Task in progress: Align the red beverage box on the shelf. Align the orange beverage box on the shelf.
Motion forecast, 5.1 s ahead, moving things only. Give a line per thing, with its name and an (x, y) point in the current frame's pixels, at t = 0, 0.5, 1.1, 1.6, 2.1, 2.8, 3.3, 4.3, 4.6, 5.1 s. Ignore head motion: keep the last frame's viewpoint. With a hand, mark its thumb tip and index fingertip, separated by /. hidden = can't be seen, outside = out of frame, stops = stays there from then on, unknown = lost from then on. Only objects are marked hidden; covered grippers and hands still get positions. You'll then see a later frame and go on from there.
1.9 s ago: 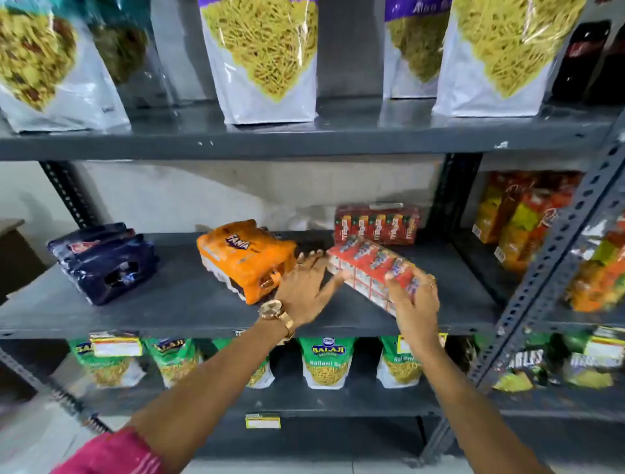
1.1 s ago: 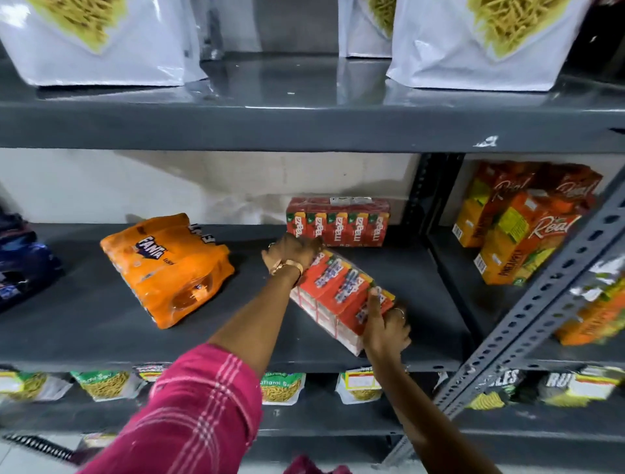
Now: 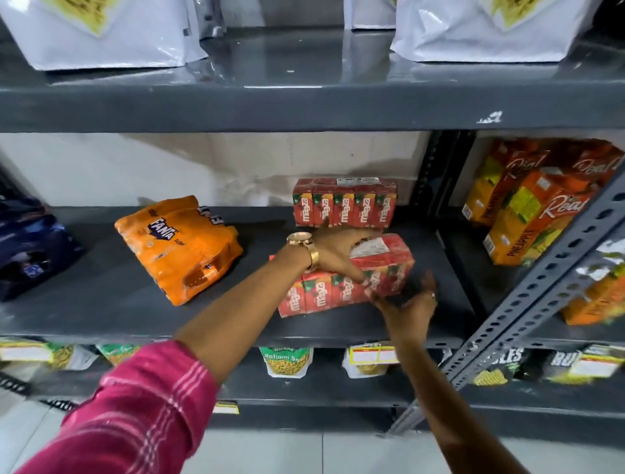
red Maaza juice carton pack: (344, 276) (343, 281) (353, 308) (354, 306) stops
orange Fanta bottle pack: (178, 247) (178, 247) (178, 247) (178, 247) (178, 247) (166, 244) (148, 250) (165, 281) (168, 287) (162, 286)
left hand: (368, 283)/(380, 234) (317, 327)/(287, 290) (309, 342)/(291, 323) (311, 340)/(296, 322) (215, 284)/(207, 261) (144, 201)/(137, 219) (115, 225)/(117, 254) (122, 337)/(108, 302) (123, 340)/(103, 301) (113, 332)/(111, 311)
right hand: (365, 297)/(417, 274) (392, 302)/(398, 287) (407, 346)/(418, 327) (412, 342)/(416, 322) (281, 407)/(283, 385) (141, 257)/(201, 261) (118, 296)/(193, 244) (184, 337)/(207, 301) (184, 343)/(221, 299) (180, 341)/(220, 309)

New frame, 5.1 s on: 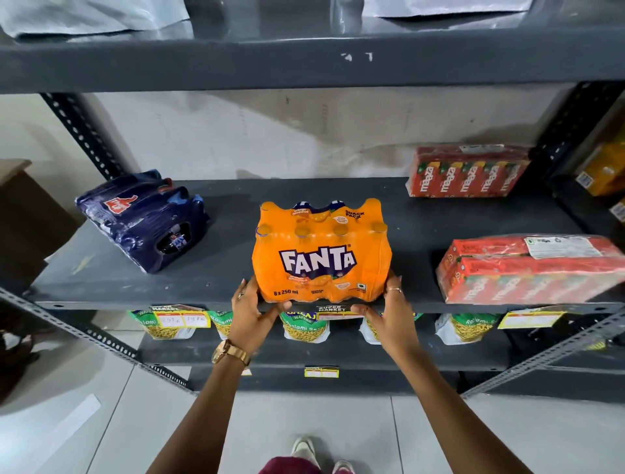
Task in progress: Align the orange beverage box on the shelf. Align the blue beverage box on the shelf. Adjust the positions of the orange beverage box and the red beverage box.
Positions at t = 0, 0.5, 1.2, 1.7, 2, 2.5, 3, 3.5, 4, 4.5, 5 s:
blue Thums Up bottle pack: (143, 220) (143, 220) (179, 224) (178, 211) (174, 219) (160, 239) (154, 253) (138, 251) (103, 250) stops
left hand: (293, 297)/(276, 278) (284, 303)/(261, 285) (125, 164)/(115, 188) (98, 144)/(118, 178) (56, 159)/(102, 179) (107, 287)/(84, 251) (89, 299)/(80, 275) (87, 299)/(75, 281) (101, 320)/(52, 277) (281, 293)/(255, 272) (286, 292)/(261, 276)
right hand: (349, 305)/(376, 275) (345, 300)/(367, 276) (122, 200)/(148, 218) (93, 240)/(168, 199) (155, 226)/(208, 220) (143, 284)/(168, 256) (150, 300)/(183, 280) (155, 303)/(183, 279) (177, 297)/(211, 269) (339, 296)/(359, 268) (346, 303)/(370, 271)

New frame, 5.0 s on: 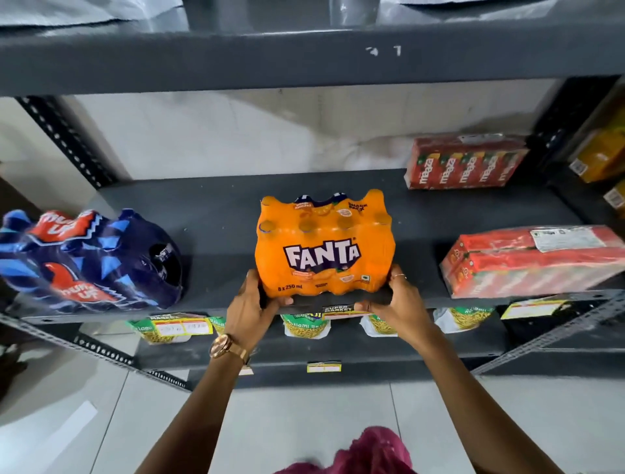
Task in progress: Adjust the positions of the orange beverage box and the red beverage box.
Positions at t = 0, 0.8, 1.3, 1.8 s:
red Maaza juice carton pack: (534, 261) (534, 261) (534, 261) (501, 261)
orange Fanta bottle pack: (324, 245) (318, 252) (295, 254) (295, 254)
left hand: (292, 297)/(264, 280) (283, 301)/(262, 285) (504, 322)/(440, 273) (482, 293)/(456, 272)
right hand: (354, 304)/(375, 270) (355, 300)/(375, 272) (589, 297)/(615, 285) (565, 293)/(572, 272)

